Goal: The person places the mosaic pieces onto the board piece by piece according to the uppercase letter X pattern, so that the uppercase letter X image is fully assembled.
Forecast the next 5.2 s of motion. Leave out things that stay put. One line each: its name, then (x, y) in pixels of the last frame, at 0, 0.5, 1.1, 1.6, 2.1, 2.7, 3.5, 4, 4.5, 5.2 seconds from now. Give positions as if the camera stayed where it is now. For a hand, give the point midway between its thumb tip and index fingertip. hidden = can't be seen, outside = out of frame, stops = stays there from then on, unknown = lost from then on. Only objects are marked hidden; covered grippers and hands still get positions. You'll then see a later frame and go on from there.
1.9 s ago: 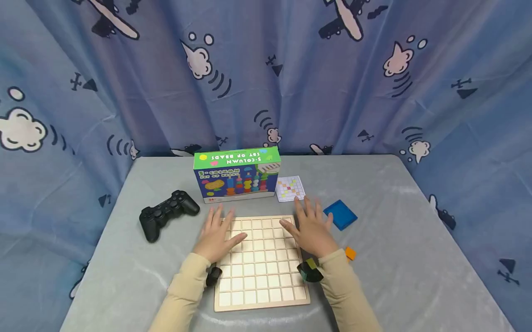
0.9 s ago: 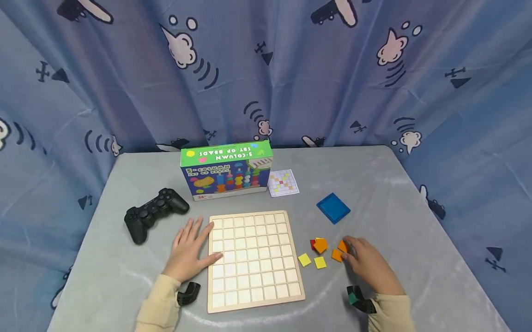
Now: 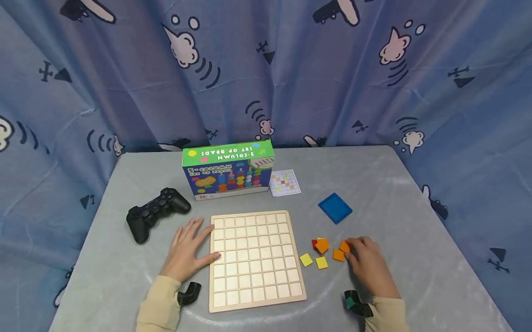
orange square tile: (345, 247) (330, 225) (284, 211) (243, 219) (228, 231) stops
right hand: (354, 247) (339, 227) (297, 216) (257, 223) (241, 231) (239, 230) (238, 232) (255, 228) (319, 230) (342, 254)

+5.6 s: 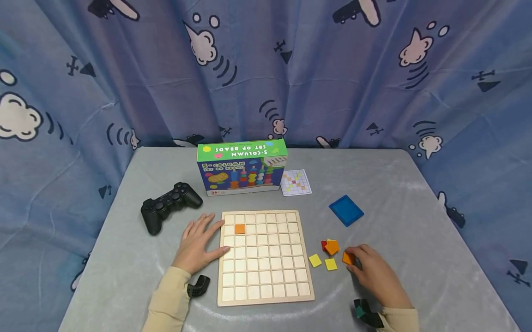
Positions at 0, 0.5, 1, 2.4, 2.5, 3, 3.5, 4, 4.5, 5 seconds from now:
orange square tile: (347, 258) (348, 253) (334, 233) (282, 227) stops
right hand: (353, 260) (357, 255) (345, 240) (293, 230) (293, 230) (292, 230) (312, 233) (337, 263) (336, 256) (337, 255)

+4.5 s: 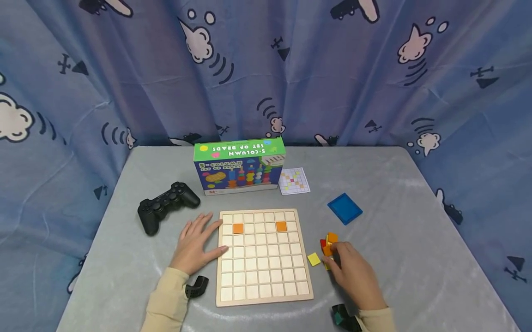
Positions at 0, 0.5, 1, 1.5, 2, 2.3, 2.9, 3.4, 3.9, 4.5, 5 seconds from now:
orange square tile: (327, 250) (328, 250) (322, 249) (287, 246) (263, 242) (252, 239) stops
right hand: (335, 255) (336, 254) (330, 255) (297, 253) (272, 246) (262, 242) (257, 241) (257, 241) (257, 241) (257, 241) (267, 233)

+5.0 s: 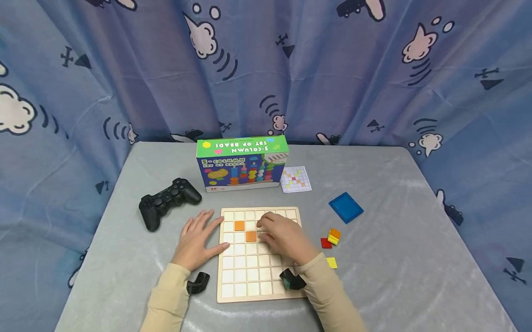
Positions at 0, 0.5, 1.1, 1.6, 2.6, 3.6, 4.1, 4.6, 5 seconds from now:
orange square tile: (335, 233) (335, 233) (334, 233) (334, 234) (292, 233) (271, 235) stops
right hand: (269, 231) (342, 232) (344, 238) (345, 238) (303, 237) (282, 238) (282, 238) (307, 240) (332, 245)

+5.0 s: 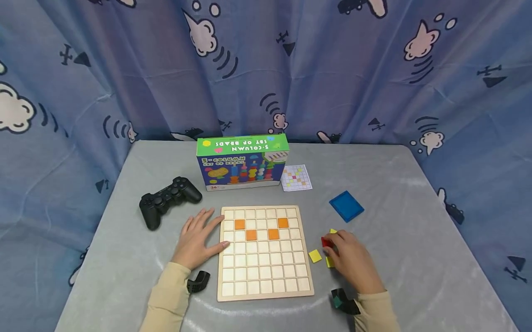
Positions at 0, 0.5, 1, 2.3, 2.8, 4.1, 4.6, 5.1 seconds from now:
red square tile: (326, 243) (326, 241) (321, 240) (263, 246) stops
right hand: (332, 244) (333, 243) (329, 241) (274, 248) (272, 248) (333, 238) (343, 238) (343, 237)

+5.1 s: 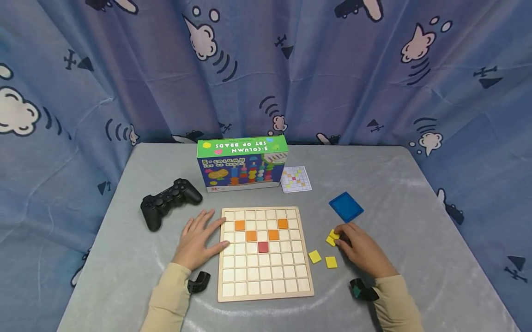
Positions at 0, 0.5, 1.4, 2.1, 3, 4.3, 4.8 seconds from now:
yellow square tile: (334, 234) (323, 231) (279, 242) (255, 258) stops
right hand: (343, 237) (332, 237) (291, 249) (267, 261) (262, 262) (297, 249) (332, 259)

